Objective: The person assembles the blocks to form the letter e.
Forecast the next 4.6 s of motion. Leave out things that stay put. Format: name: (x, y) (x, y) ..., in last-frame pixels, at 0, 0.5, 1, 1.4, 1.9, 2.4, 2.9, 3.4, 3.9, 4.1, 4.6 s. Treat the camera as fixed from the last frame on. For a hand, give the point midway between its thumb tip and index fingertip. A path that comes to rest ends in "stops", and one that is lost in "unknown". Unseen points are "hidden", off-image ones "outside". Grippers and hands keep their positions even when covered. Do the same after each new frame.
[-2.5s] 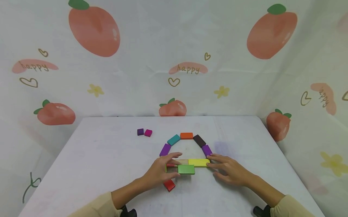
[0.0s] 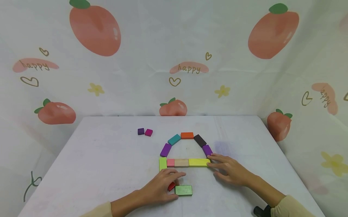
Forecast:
small magenta square block: (149, 133) (149, 133) (149, 133) (149, 133) (149, 133) (149, 132) (153, 130) (168, 140) (188, 163) (194, 175) (198, 187)
left hand: (181, 187) (173, 163) (149, 132) (144, 129) (144, 129) (144, 130) (149, 128) (165, 138) (185, 161) (191, 173) (197, 184)

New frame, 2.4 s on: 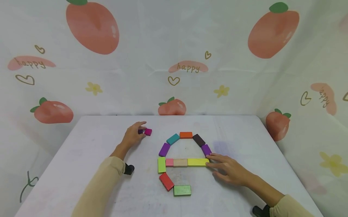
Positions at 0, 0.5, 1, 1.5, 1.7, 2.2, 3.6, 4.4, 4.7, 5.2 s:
small magenta square block: (148, 132) (152, 129) (167, 140) (187, 163) (193, 175) (197, 187) (196, 190) stops
left hand: (143, 129) (147, 128) (164, 138) (184, 161) (190, 173) (196, 184) (196, 184) (196, 181) (187, 159) (153, 130)

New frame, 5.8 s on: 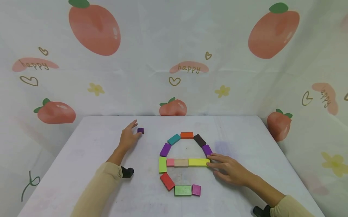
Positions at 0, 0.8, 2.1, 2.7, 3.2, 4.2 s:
small dark purple square block: (140, 131) (142, 132) (190, 165) (206, 188) stops
left hand: (136, 127) (136, 129) (188, 162) (207, 184) (207, 189) (206, 189)

